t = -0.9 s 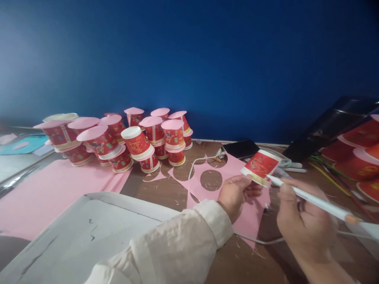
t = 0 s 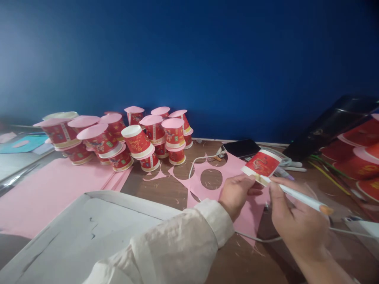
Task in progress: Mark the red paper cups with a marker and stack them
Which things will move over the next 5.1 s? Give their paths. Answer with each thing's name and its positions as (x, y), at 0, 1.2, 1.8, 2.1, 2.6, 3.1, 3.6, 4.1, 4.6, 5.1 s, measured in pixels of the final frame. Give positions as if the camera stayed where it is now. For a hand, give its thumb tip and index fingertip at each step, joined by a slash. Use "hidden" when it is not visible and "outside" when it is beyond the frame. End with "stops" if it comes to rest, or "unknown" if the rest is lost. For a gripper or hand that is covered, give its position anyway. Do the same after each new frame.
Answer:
red paper cup: (262, 166) (261, 165) (259, 164) (259, 164) (260, 164) (257, 159) (259, 159) stops
white marker with orange end: (297, 196) (295, 194) (318, 198) (294, 191) (281, 191) (296, 197) (296, 198) (293, 197) stops
left hand: (260, 175)/(262, 182) (255, 173)/(257, 178) (249, 170)/(252, 176) (242, 170)/(249, 173) (243, 167)/(248, 173) (256, 170)/(255, 175) (260, 172)/(258, 176) stops
right hand: (272, 184)/(270, 180) (273, 185)/(270, 180) (292, 181)/(287, 175) (272, 183)/(279, 176) (264, 185)/(267, 180) (277, 187)/(283, 170) (274, 186)/(271, 177) (271, 186)/(266, 178) (270, 186)/(266, 179) (268, 186)/(264, 180)

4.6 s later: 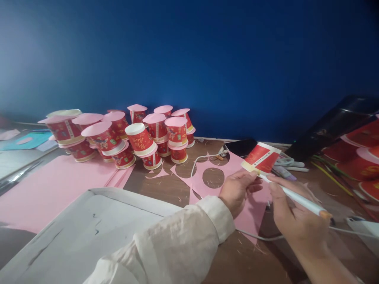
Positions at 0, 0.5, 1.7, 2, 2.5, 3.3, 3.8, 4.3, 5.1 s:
red paper cup: (262, 159) (262, 159) (261, 160) (262, 161) (262, 160) (263, 161) (263, 161) (263, 161) (272, 162)
white marker with orange end: (295, 196) (293, 196) (295, 196) (296, 197) (300, 196) (309, 199) (299, 197) (300, 195) (300, 189)
left hand: (261, 170)/(259, 176) (261, 171)/(258, 175) (259, 170)/(259, 174) (260, 170)/(259, 174) (261, 171)/(259, 175) (260, 170)/(261, 174) (261, 171)/(261, 176) (260, 170)/(259, 176) (271, 177)/(268, 180)
right hand: (272, 184)/(269, 177) (270, 184)/(267, 179) (272, 184)/(269, 178) (274, 184)/(270, 177) (275, 184)/(271, 178) (283, 185)/(277, 177) (274, 184)/(270, 178) (275, 185)/(270, 179) (279, 176)/(287, 167)

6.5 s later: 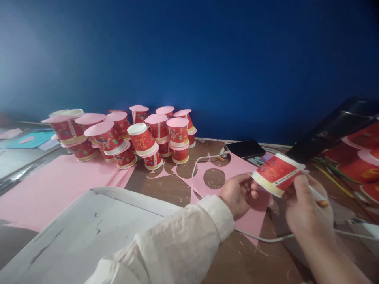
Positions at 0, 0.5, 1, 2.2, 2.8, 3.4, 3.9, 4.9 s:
red paper cup: (278, 174) (283, 176) (265, 163) stops
white marker with orange end: (316, 196) (317, 196) (324, 194) (312, 195) (307, 192) (312, 196) stops
left hand: (251, 175)/(254, 178) (255, 175)/(260, 180) (264, 175)/(266, 178) (258, 173)/(262, 177) (261, 172)/(262, 177) stops
right hand: (296, 174)/(291, 173) (289, 175)/(292, 173) (301, 177)/(304, 170) (285, 184)/(281, 176) (285, 184)/(279, 176) (285, 184)/(282, 178) stops

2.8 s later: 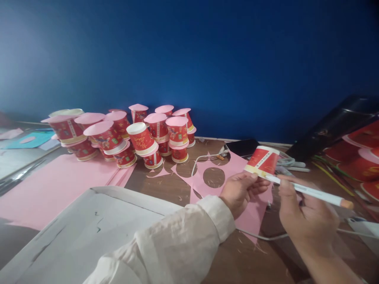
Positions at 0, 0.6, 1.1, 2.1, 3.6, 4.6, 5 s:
white marker with orange end: (306, 190) (311, 194) (311, 191) (312, 191) (293, 187) (292, 191) (310, 195)
left hand: (261, 170)/(262, 176) (262, 172)/(262, 178) (262, 172)/(263, 178) (261, 173)/(263, 178) (261, 179)/(258, 178) (273, 185)/(269, 185) (274, 181)/(267, 184)
right hand: (284, 183)/(279, 174) (284, 182)/(281, 176) (284, 182)/(285, 176) (285, 182)/(284, 176) (289, 184)/(282, 178) (279, 185)/(273, 180) (289, 185)/(282, 178)

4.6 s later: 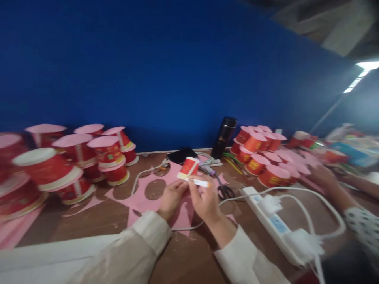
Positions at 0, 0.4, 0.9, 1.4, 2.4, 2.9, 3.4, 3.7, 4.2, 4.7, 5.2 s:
white marker with orange end: (198, 182) (206, 182) (198, 182) (198, 181) (204, 182) (196, 183) stops
left hand: (191, 182)/(192, 182) (189, 178)/(190, 182) (189, 180)/(189, 186) (190, 181)/(191, 185) (190, 178)/(190, 183) (189, 181)/(191, 187) (189, 184)/(190, 191) (188, 183)/(190, 188) stops

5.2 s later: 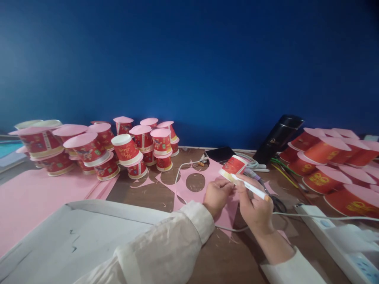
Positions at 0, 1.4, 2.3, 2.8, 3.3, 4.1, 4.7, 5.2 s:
red paper cup: (234, 167) (245, 172) (228, 176) (224, 171) (225, 173) stops
white marker with orange end: (251, 188) (268, 185) (258, 184) (259, 174) (250, 181) stops
left hand: (237, 183)/(236, 188) (244, 184)/(244, 192) (220, 167)/(229, 165) (213, 163)/(221, 163) (217, 165)/(223, 163) (217, 165)/(227, 163) stops
right hand: (239, 183)/(236, 176) (260, 171)/(253, 170) (249, 173)/(249, 170) (242, 170)/(241, 161) (238, 176)/(236, 168) stops

